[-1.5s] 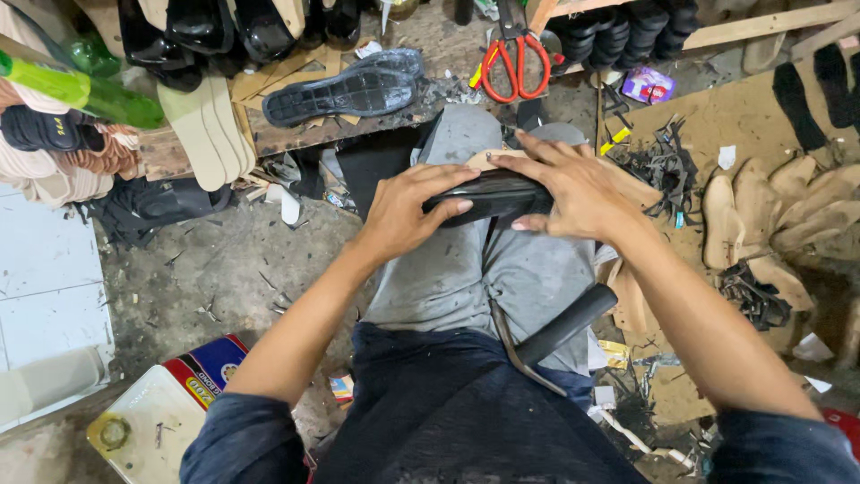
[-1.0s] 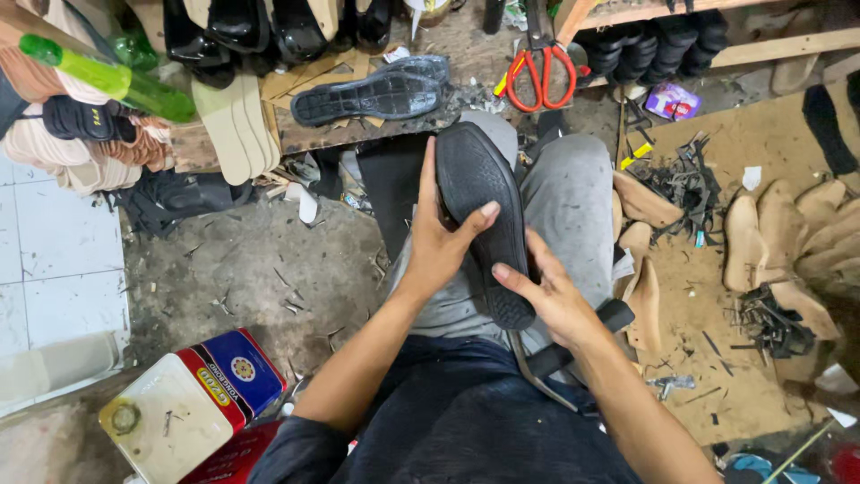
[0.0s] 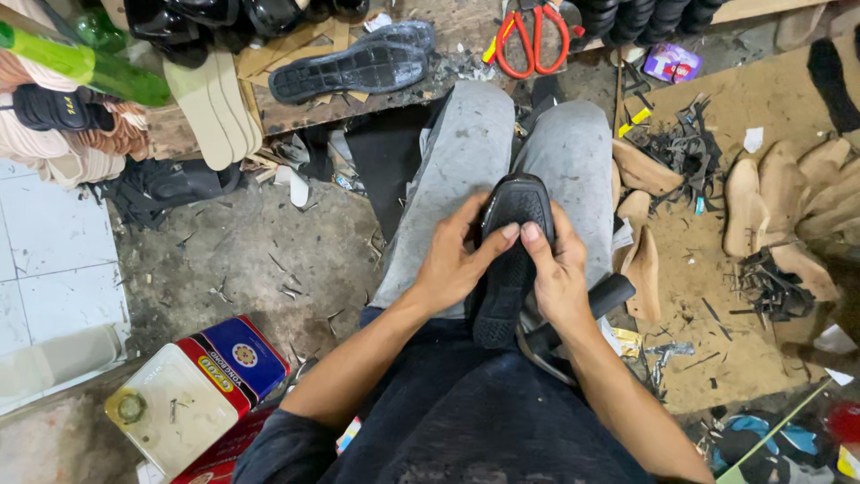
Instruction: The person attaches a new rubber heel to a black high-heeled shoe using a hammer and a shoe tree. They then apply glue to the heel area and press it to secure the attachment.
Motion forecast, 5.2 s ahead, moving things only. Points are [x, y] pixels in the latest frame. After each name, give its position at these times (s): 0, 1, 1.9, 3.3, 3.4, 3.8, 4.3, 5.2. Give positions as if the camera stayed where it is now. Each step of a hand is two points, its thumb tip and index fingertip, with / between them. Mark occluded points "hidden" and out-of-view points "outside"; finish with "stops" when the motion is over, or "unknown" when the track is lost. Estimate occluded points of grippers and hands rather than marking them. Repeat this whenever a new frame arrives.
black shoe on a wooden last: [508, 258] [505, 250] [501, 244] [487, 264] [487, 265] [488, 267] [491, 270] [502, 266]
cobbler's hammer with black handle: [570, 320] [570, 320] [570, 320] [590, 349] [619, 334] [576, 261] [569, 227] [580, 216]
left hand: [512, 231]/[507, 204] [505, 217]/[504, 195] [502, 261]/[492, 195] [510, 184]/[524, 157] [509, 161]/[524, 165] [514, 157]/[528, 183] [512, 153]/[534, 195] [520, 158]/[542, 203]
right hand: [527, 230]/[526, 203] [517, 222]/[518, 193] [496, 274]/[514, 195] [595, 360]/[579, 333] [597, 331]/[605, 317] [576, 247]/[562, 227] [560, 247]/[552, 231] [581, 228]/[569, 223]

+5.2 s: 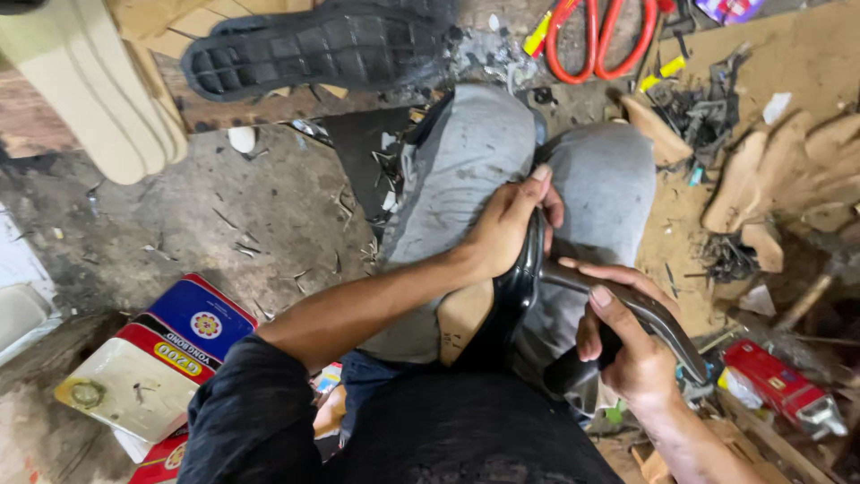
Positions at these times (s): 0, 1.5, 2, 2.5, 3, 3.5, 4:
black shoe on a wooden last: [500, 298] [508, 296] [504, 288] [596, 307] [590, 283] [567, 312] [556, 328]
cobbler's hammer with black handle: [613, 320] [637, 289] [646, 174] [718, 361] [680, 426] [690, 450] [678, 447]
left hand: [537, 171]/[553, 222] [549, 177]/[561, 224] [543, 161]/[560, 193] [747, 309]/[772, 263] [718, 245]/[704, 244] [684, 307]/[674, 302] [672, 334]/[661, 328]
right hand: [600, 294]/[584, 270] [590, 267]/[593, 243] [586, 221]/[576, 202] [727, 377]/[739, 328] [654, 387]/[680, 373] [651, 412]/[667, 382] [648, 422]/[661, 387]

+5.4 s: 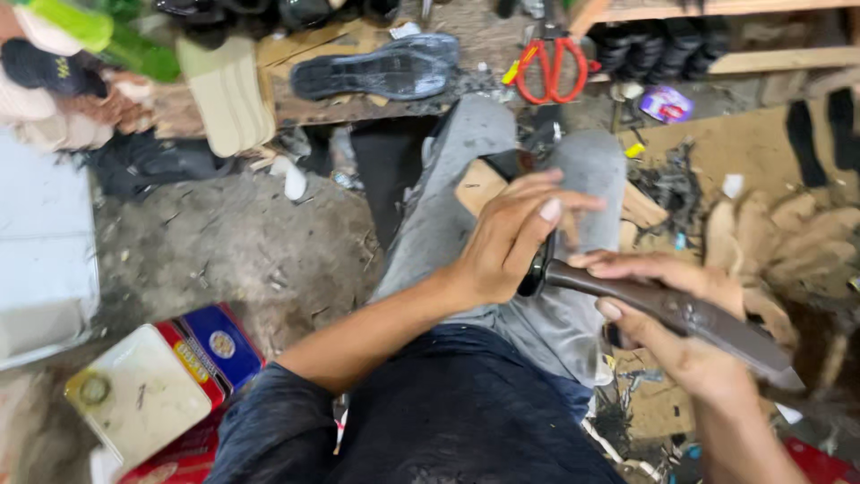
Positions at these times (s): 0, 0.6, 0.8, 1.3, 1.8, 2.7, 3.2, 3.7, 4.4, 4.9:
black shoe on a wooden last: [508, 208] [525, 234] [527, 234] [527, 231] [525, 229] [525, 238] [523, 236] [520, 239] stops
cobbler's hammer with black handle: [665, 312] [622, 360] [614, 373] [618, 385] [612, 379] [622, 366] [614, 349] [615, 332] [614, 276] [608, 248]
left hand: [545, 208]/[576, 199] [533, 229]/[538, 226] [534, 228]/[540, 230] [543, 256]/[523, 242] [544, 267]/[512, 233] [541, 279]/[508, 244] [538, 284]/[506, 243] [537, 288]/[504, 245] [541, 288]/[507, 247] [532, 281]/[524, 257]
right hand: [605, 306]/[604, 277] [606, 349]/[602, 320] [600, 361]/[597, 335] [593, 360]/[589, 338] [598, 353]/[595, 335] [592, 338]/[596, 321] [591, 322]/[590, 308] [592, 301]/[588, 291] [590, 250]/[590, 244] [588, 219]/[585, 215]

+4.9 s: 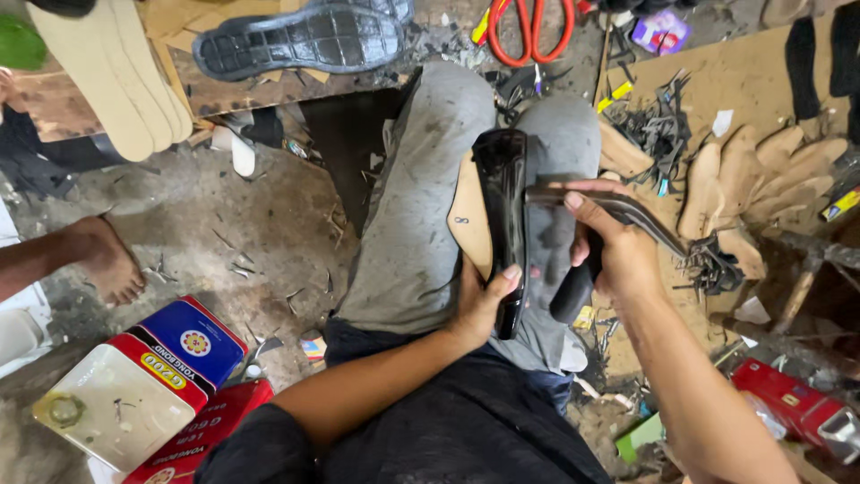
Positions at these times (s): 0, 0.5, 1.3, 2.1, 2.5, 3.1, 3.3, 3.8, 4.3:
black shoe on a wooden last: [494, 222] [511, 164] [572, 82] [576, 48] [462, 164] [480, 260] [479, 258] [486, 254] [488, 252]
cobbler's hammer with black handle: [597, 231] [518, 370] [508, 375] [508, 375] [514, 370] [585, 290] [579, 281] [581, 266] [593, 249]
left hand: [516, 271]/[506, 237] [489, 252]/[479, 169] [585, 108]/[587, 86] [535, 128]/[533, 28] [442, 180]/[440, 123] [501, 193]/[511, 177] [503, 195]/[508, 184] [507, 198]/[515, 185] [510, 203]/[517, 185]
right hand: [575, 202]/[571, 194] [539, 364]/[514, 321] [660, 24]/[637, 27] [692, 70]/[680, 54] [511, 385]/[498, 354] [584, 262]/[567, 240] [568, 260]/[557, 241] [581, 237]/[563, 222] [588, 225]/[571, 212]

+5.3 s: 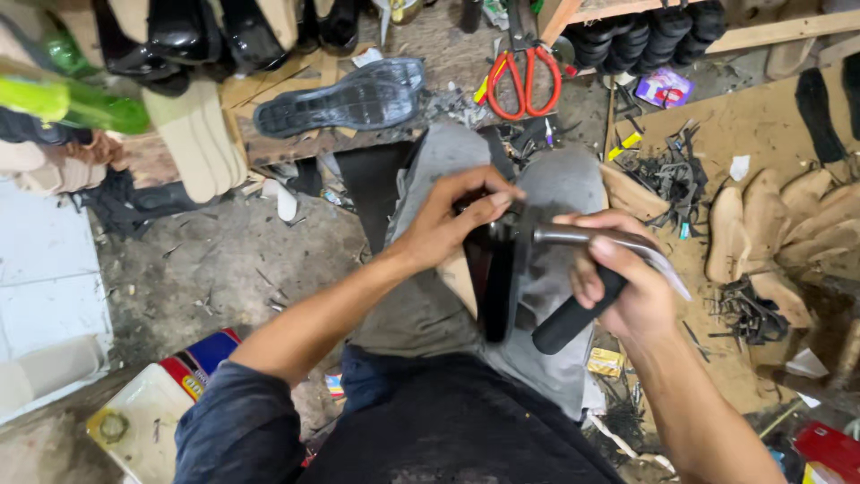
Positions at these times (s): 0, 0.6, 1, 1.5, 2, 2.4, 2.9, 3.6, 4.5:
black shoe on a wooden last: [492, 266] [515, 243] [514, 258] [513, 270] [512, 273] [497, 274] [499, 278] [502, 259] [503, 263]
cobbler's hammer with black handle: [605, 269] [604, 334] [591, 337] [589, 340] [603, 338] [594, 329] [603, 387] [588, 365] [582, 330]
left hand: [502, 206]/[514, 202] [535, 224]/[524, 222] [534, 249]/[526, 243] [530, 276]/[522, 268] [526, 284]/[514, 278] [489, 267]/[482, 250] [494, 297]/[499, 283] [505, 301]/[494, 270] [505, 305]/[497, 280]
right hand: [605, 248]/[588, 226] [605, 318]/[603, 284] [607, 315]/[595, 282] [609, 325]/[594, 295] [609, 314]/[591, 285] [602, 309]/[581, 286] [598, 359]/[578, 343] [569, 342]/[567, 328] [557, 303]/[557, 293]

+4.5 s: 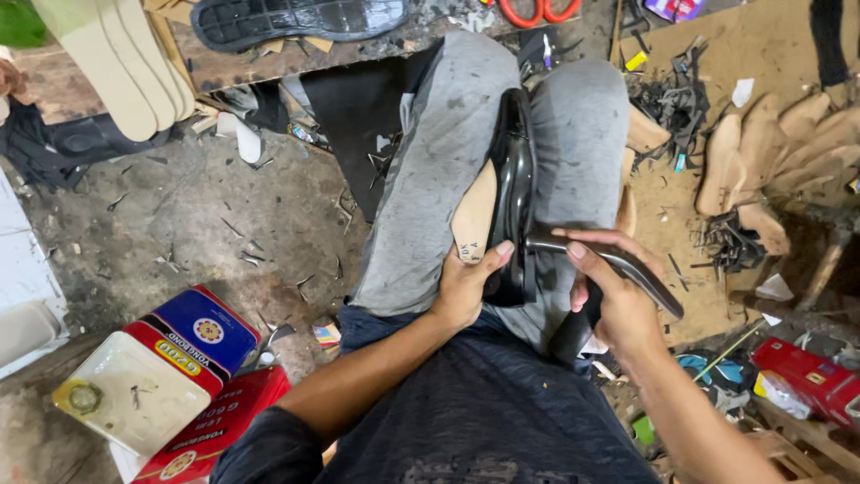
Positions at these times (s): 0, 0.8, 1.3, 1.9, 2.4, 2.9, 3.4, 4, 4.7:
black shoe on a wooden last: [503, 204] [512, 209] [514, 210] [513, 212] [504, 208] [494, 200] [519, 162] [516, 110] [524, 75]
cobbler's hammer with black handle: [599, 277] [610, 228] [620, 206] [625, 178] [668, 178] [618, 195] [651, 228] [654, 156] [635, 138]
left hand: [505, 250]/[495, 223] [513, 254]/[503, 232] [517, 257]/[506, 231] [514, 253]/[505, 233] [505, 247]/[499, 228] [497, 243]/[490, 219] [442, 167]/[456, 130] [445, 58]/[437, 54] [441, 22]/[437, 25]
right hand: [571, 248]/[568, 237] [590, 200]/[592, 189] [586, 181]/[591, 167] [563, 169]/[570, 149] [603, 149]/[608, 127] [581, 177]/[602, 162] [617, 250]/[626, 241] [630, 186]/[628, 189] [600, 180]/[600, 184]

